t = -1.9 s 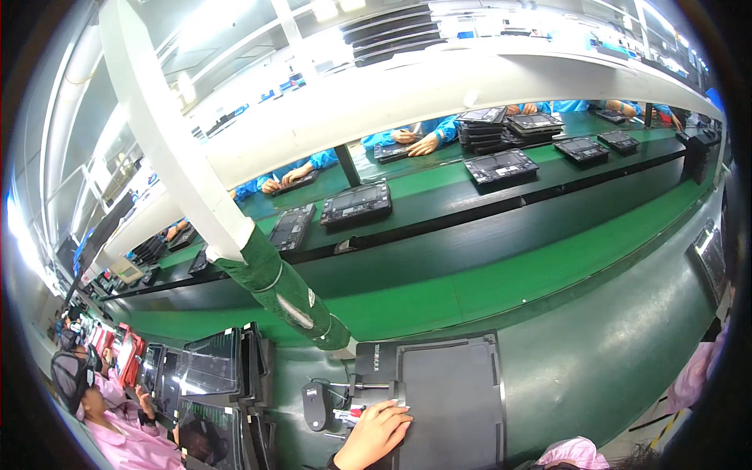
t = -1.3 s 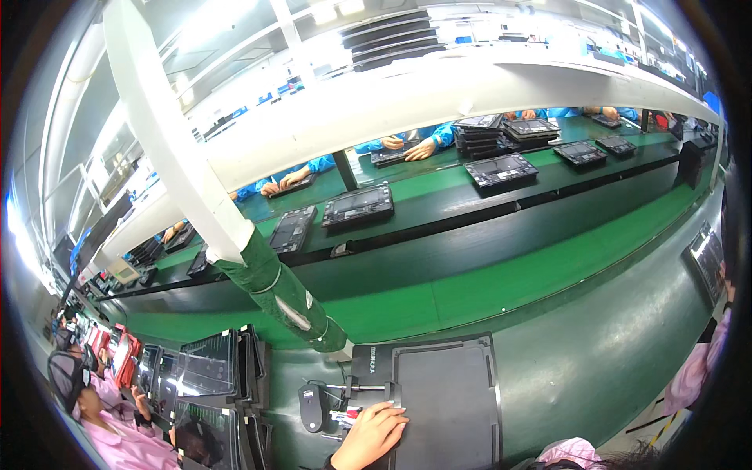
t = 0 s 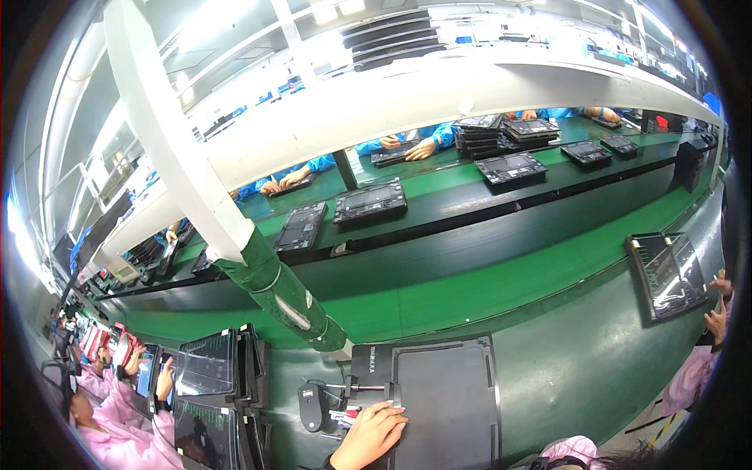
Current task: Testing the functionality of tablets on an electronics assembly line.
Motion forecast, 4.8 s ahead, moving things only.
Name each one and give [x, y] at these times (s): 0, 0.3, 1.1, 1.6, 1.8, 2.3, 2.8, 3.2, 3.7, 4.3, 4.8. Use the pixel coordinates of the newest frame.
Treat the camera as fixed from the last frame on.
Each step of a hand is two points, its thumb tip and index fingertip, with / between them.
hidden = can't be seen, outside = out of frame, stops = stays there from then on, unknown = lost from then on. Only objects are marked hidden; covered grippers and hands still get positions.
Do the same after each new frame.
black tablet with green test menu: [658, 278] [658, 278] [658, 278] [658, 278] [658, 278] [658, 278] [658, 278] [658, 278] [658, 278] [632, 277] [626, 279]
black tablet with green test menu: [689, 270] [689, 270] [689, 270] [689, 270] [689, 270] [689, 270] [689, 270] [689, 270] [689, 270] [674, 279] [672, 282]
black foam tablet tray: [671, 276] [671, 276] [671, 276] [671, 276] [671, 276] [671, 276] [671, 276] [671, 276] [671, 276] [650, 280] [647, 282]

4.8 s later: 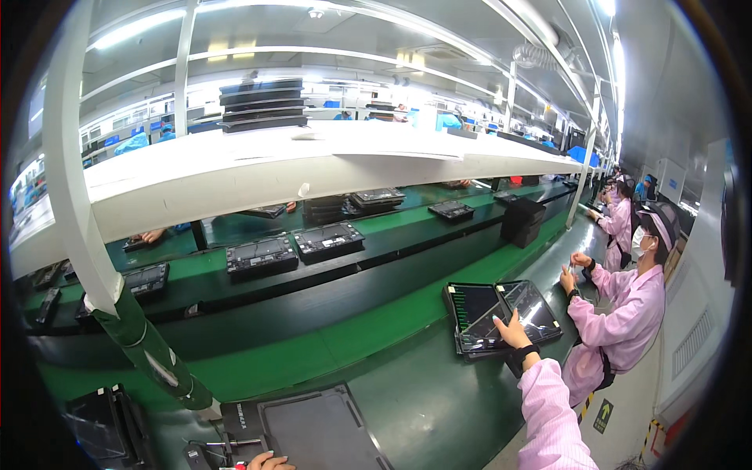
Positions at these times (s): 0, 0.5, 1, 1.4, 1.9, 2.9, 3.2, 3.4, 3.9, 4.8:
black tablet with green test menu: [479, 318] [481, 317] [483, 316] [469, 327] [488, 344] [495, 376] [492, 380] [493, 381] [488, 383] [408, 420]
black tablet with green test menu: [531, 310] [531, 311] [529, 310] [529, 313] [525, 318] [526, 325] [524, 328] [521, 329] [519, 331] [479, 375]
black foam tablet tray: [504, 316] [507, 316] [505, 315] [504, 322] [507, 332] [509, 351] [507, 354] [507, 355] [505, 355] [458, 425]
right hand: [492, 320]/[515, 309] [453, 352]/[469, 342] [463, 344]/[469, 329] [439, 283]/[447, 274] [419, 349]/[432, 329] [510, 344]/[515, 346] [510, 346]/[515, 351] [539, 338]/[544, 339] [551, 309]/[549, 319] [524, 341]/[522, 348]

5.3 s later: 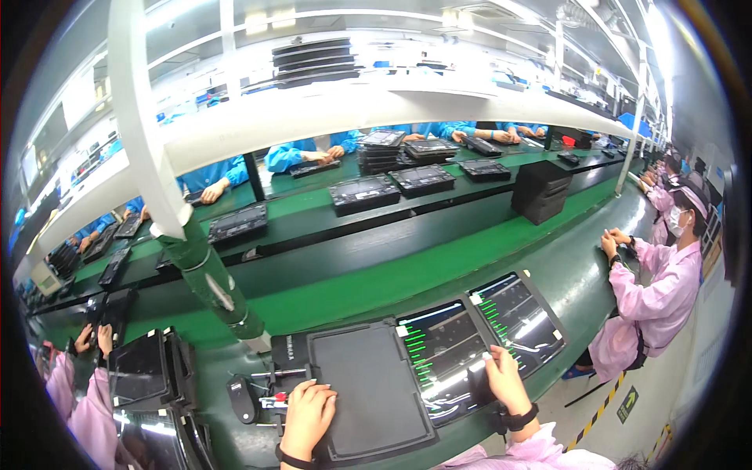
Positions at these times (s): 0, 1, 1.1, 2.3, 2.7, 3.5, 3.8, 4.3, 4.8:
black tablet with green test menu: [445, 360] [452, 350] [452, 349] [415, 351] [378, 358] [379, 363] [401, 371] [386, 381] [369, 388]
left hand: [331, 400]/[331, 395] [412, 428]/[404, 416] [415, 427]/[406, 415] [406, 416]/[412, 408] [370, 413]/[374, 406] [326, 398]/[314, 387] [306, 404]/[291, 393] [285, 396]/[282, 385] [242, 394]/[234, 395]
right hand: [488, 356]/[494, 345] [516, 352]/[498, 358] [518, 352]/[498, 358] [485, 372]/[442, 367] [469, 386]/[424, 382] [471, 393]/[446, 384] [466, 364]/[442, 373] [452, 361]/[432, 359] [449, 371]/[436, 382]

